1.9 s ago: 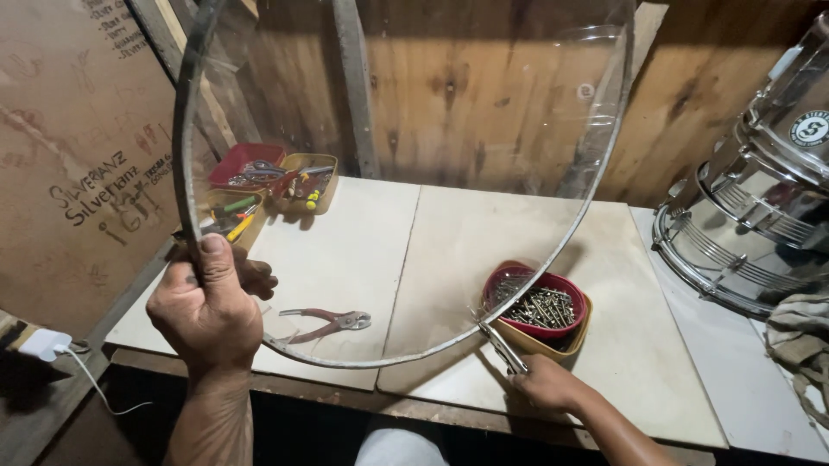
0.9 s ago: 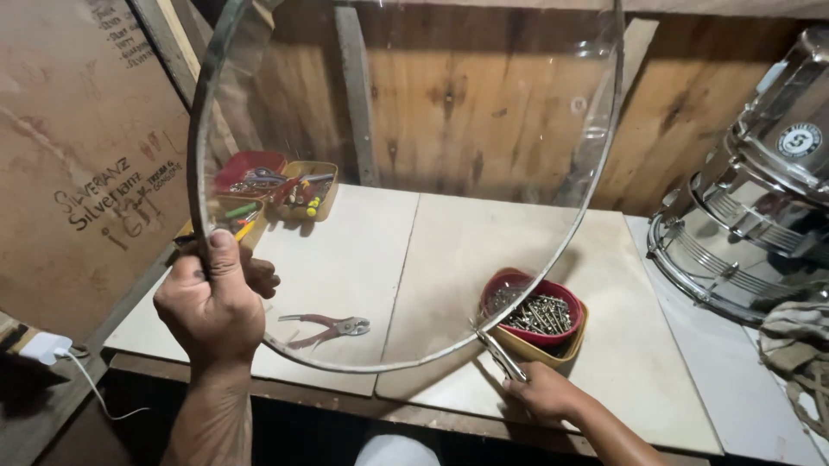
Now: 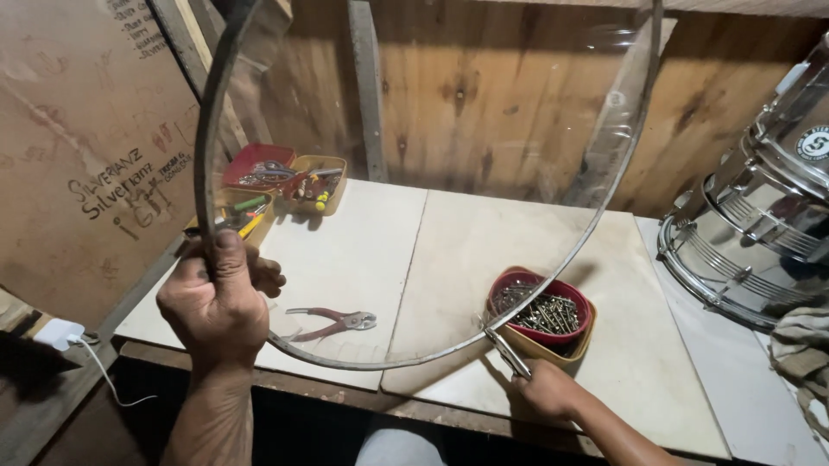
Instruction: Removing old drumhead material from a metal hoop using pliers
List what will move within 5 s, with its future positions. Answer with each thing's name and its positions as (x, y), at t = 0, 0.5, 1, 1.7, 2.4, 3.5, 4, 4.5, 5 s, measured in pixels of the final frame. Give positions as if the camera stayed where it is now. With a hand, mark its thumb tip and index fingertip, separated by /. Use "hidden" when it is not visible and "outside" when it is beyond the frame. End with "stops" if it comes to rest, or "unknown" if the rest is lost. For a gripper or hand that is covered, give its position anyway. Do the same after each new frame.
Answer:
clear drumhead with metal hoop: (421, 149) (414, 153) (430, 150) (417, 153) (416, 150) (403, 153) (413, 152) stops
left hand: (228, 229)/(259, 267) (220, 225)/(256, 263) (231, 224)/(258, 257) (222, 225)/(256, 262) (210, 224)/(242, 257) (211, 226)/(240, 260) (215, 220)/(248, 261) stops
right hand: (514, 379)/(519, 383) (515, 377)/(528, 385) (516, 375)/(508, 333) (516, 374)/(527, 379) (513, 376)/(531, 383) (509, 377)/(523, 382) (512, 372)/(511, 340) (511, 373)/(526, 381) (514, 373)/(516, 375)

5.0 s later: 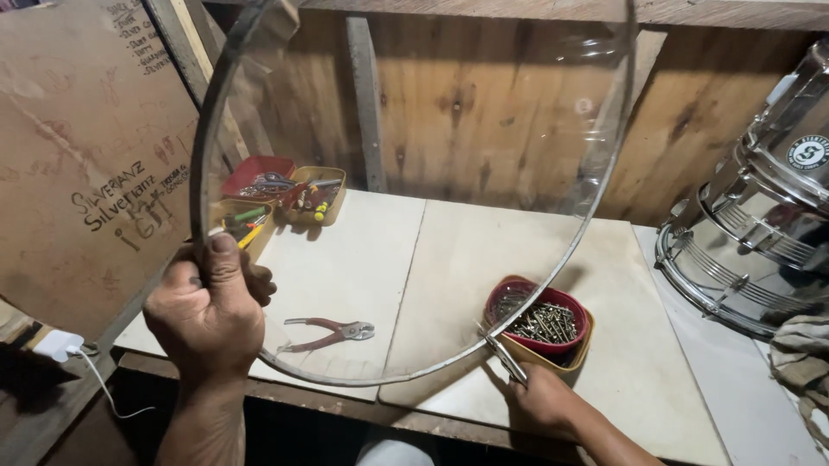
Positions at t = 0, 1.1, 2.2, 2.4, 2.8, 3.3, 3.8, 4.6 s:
clear drumhead with metal hoop: (412, 164) (409, 166) (389, 173) (394, 169) (410, 163) (399, 170) (405, 167) (395, 169)
left hand: (218, 231)/(246, 271) (208, 232)/(235, 269) (189, 238)/(219, 278) (191, 236)/(219, 274) (201, 235)/(227, 273) (200, 229)/(226, 270) (204, 231)/(227, 271) (197, 227)/(227, 262)
right hand: (513, 384)/(515, 385) (509, 380)/(520, 382) (507, 380)/(498, 336) (505, 380)/(514, 378) (500, 379)/(511, 384) (507, 381)/(511, 383) (508, 377)/(515, 368) (508, 378)/(513, 373)

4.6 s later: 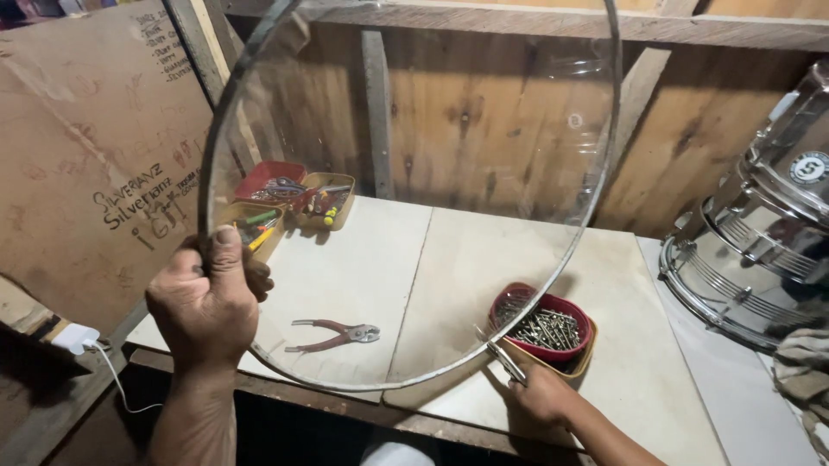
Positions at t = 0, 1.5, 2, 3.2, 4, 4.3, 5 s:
clear drumhead with metal hoop: (409, 175) (394, 173) (391, 171) (344, 190) (351, 181) stops
left hand: (223, 224)/(248, 258) (211, 237)/(234, 248) (212, 223)/(230, 251) (163, 296)/(191, 328) (178, 264)/(222, 319) (181, 267)/(228, 317) (190, 263)/(215, 308)
right hand: (512, 385)/(517, 380) (509, 383)/(521, 390) (512, 391)/(522, 387) (513, 386)/(528, 395) (509, 381)/(529, 391) (508, 383)/(524, 395) (504, 381)/(520, 384)

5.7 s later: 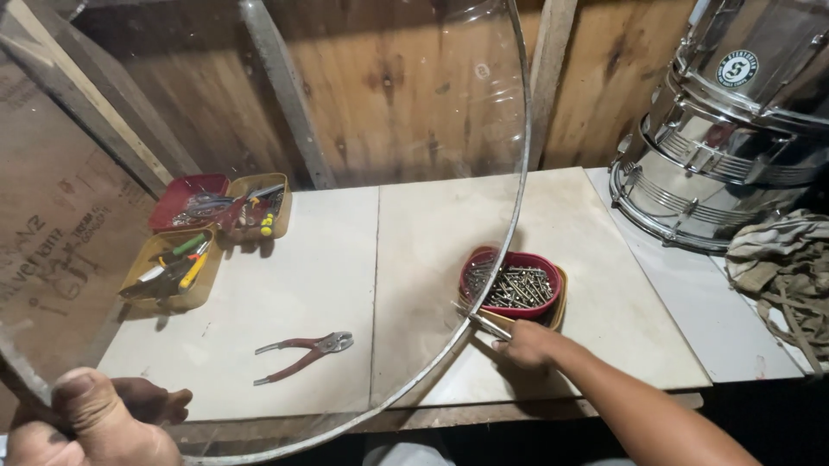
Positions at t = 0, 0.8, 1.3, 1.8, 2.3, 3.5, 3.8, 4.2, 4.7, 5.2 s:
clear drumhead with metal hoop: (255, 198) (245, 200) (243, 204) (243, 206) stops
left hand: (68, 360)/(130, 392) (36, 381)/(79, 399) (36, 381)/(77, 402) (32, 382)/(69, 380) (27, 383)/(118, 421) (15, 387)/(81, 421) (25, 387)/(104, 427) (24, 400)/(94, 426) (27, 390)/(93, 411) (26, 378)/(122, 434)
right hand: (489, 346)/(512, 349) (487, 358)/(508, 360) (485, 353)/(505, 356) (496, 356)/(501, 361) (488, 354)/(507, 356) (495, 351)/(500, 356) (485, 352)/(505, 354) (484, 348)/(479, 317) (484, 346)/(472, 312) (488, 344)/(483, 314)

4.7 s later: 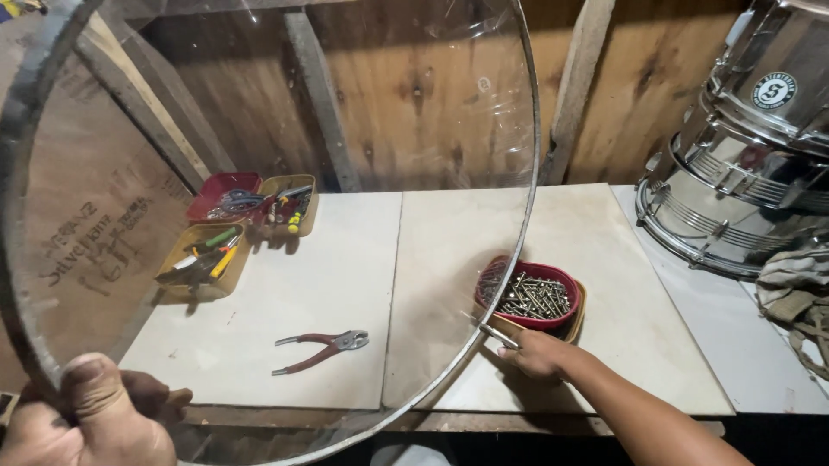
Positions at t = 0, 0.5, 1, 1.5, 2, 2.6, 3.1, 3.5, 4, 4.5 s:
clear drumhead with metal hoop: (272, 203) (275, 203) (283, 198) (272, 206) (274, 206) (274, 205) (276, 201) (276, 204) (299, 202) (303, 202)
left hand: (87, 351)/(138, 377) (86, 340)/(161, 400) (93, 343)/(154, 392) (74, 344)/(117, 379) (71, 336)/(157, 409) (77, 336)/(163, 412) (77, 339)/(123, 381) (92, 342)/(161, 408) (119, 332)/(160, 365) (116, 328)/(164, 367)
right hand: (498, 353)/(488, 319) (502, 352)/(499, 322) (506, 360)/(519, 356) (515, 361)/(526, 367) (510, 353)/(521, 361) (505, 354)/(515, 351) (508, 366)/(519, 371) (506, 366)/(503, 330) (519, 352)/(517, 331) (520, 355)/(522, 349)

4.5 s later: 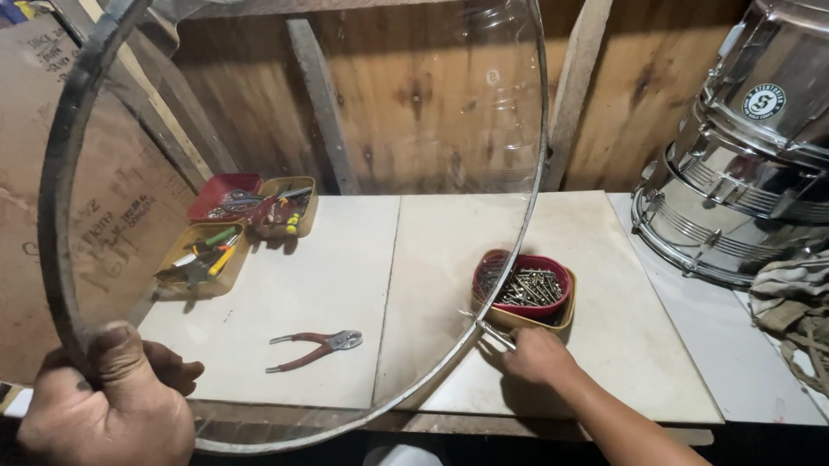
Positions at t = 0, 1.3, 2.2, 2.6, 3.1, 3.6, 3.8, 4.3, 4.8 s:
clear drumhead with metal hoop: (295, 201) (386, 147) (380, 162) (381, 163) (385, 165) (388, 176) (374, 185) (383, 185) (384, 183)
silver locking pliers: (497, 337) (521, 324) (532, 357) (522, 363) (507, 370) (506, 359) (508, 364) stops
left hand: (109, 316)/(154, 355) (188, 104)/(196, 160) (167, 110)/(165, 77) (172, 94)/(166, 66) (191, 85)/(190, 61) (234, 110)/(197, 34) (204, 111)/(185, 50) (202, 121)/(223, 134) (204, 118)/(219, 128)
right hand: (512, 358)/(514, 352) (523, 341)/(535, 312) (546, 375)/(534, 346) (532, 384)/(534, 389) (514, 389)/(521, 401) (517, 379)/(517, 392) (506, 378)/(517, 395) (504, 379)/(519, 394) (505, 389)/(520, 397)

